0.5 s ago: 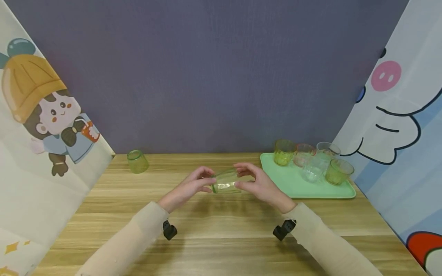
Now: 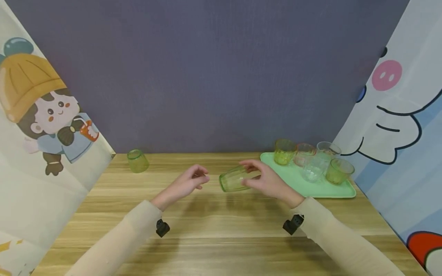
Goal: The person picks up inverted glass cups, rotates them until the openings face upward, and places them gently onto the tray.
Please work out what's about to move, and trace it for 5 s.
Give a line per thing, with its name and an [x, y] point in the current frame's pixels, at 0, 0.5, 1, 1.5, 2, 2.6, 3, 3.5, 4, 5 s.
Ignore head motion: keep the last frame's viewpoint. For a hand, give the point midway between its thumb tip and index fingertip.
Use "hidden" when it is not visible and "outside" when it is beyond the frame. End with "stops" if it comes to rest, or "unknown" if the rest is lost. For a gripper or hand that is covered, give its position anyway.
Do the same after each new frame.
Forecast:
green glass cup: [234, 179] [246, 179] [257, 177] [266, 176] [273, 174] [277, 172] [281, 172] [281, 179] [285, 186] [293, 182]
green glass cup: [137, 161] [137, 161] [137, 161] [137, 161] [137, 161] hidden hidden hidden hidden [133, 172]
left hand: [210, 177] [199, 171] [180, 161] [167, 156] [156, 154] [149, 151] [144, 149] [138, 152] [139, 155] [138, 158]
right hand: [242, 173] [250, 173] [260, 171] [269, 169] [276, 168] [280, 167] [282, 167] [282, 173] [285, 180] [292, 174]

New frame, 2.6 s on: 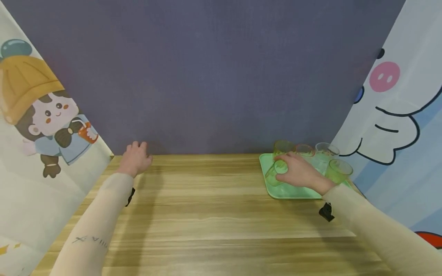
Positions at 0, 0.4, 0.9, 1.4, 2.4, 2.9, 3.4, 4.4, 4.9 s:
green glass cup: [276, 173] [280, 173] [278, 182] [281, 191] [290, 185] [289, 185] [290, 185] [290, 178] [291, 179]
left hand: [148, 152] [142, 151] [136, 153] [137, 156] [136, 159] [134, 161] [135, 161] [136, 162] [140, 165]
right hand: [278, 168] [281, 168] [281, 174] [284, 181] [291, 175] [290, 175] [290, 175] [291, 169] [290, 170]

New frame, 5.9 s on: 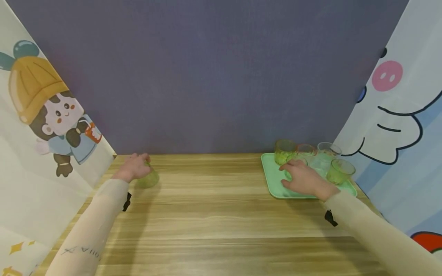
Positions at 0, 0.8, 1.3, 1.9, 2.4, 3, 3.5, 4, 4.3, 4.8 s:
green glass cup: [148, 177] [165, 175] [175, 175] [181, 171] [194, 165] [204, 165] [212, 167] [216, 170] [223, 173] [227, 176]
left hand: [151, 166] [167, 166] [174, 167] [181, 165] [191, 159] [197, 160] [204, 162] [209, 165] [214, 167] [217, 171]
right hand: [283, 177] [276, 181] [272, 182] [264, 183] [261, 175] [257, 174] [256, 173] [253, 172] [251, 172] [249, 172]

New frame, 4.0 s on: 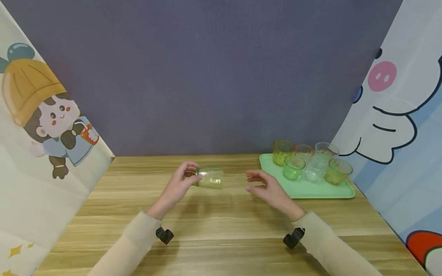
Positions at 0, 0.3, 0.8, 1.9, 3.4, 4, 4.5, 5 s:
green glass cup: [210, 178] [216, 181] [220, 184] [229, 186] [254, 188] [268, 189] [281, 188] [289, 185]
left hand: [202, 172] [207, 174] [211, 179] [221, 183] [240, 186] [246, 185] [250, 186] [256, 186]
right hand: [249, 181] [246, 180] [244, 181] [241, 183] [261, 182] [273, 183] [283, 181] [290, 178]

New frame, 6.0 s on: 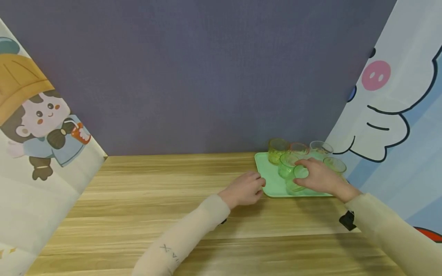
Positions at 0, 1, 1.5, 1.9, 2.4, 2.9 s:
green glass cup: [297, 181] [304, 181] [305, 181] [304, 180] [302, 168] [301, 168]
left hand: [264, 191] [272, 195] [272, 198] [274, 197] [274, 186] [265, 180]
right hand: [297, 173] [303, 173] [303, 174] [302, 174] [299, 163] [295, 163]

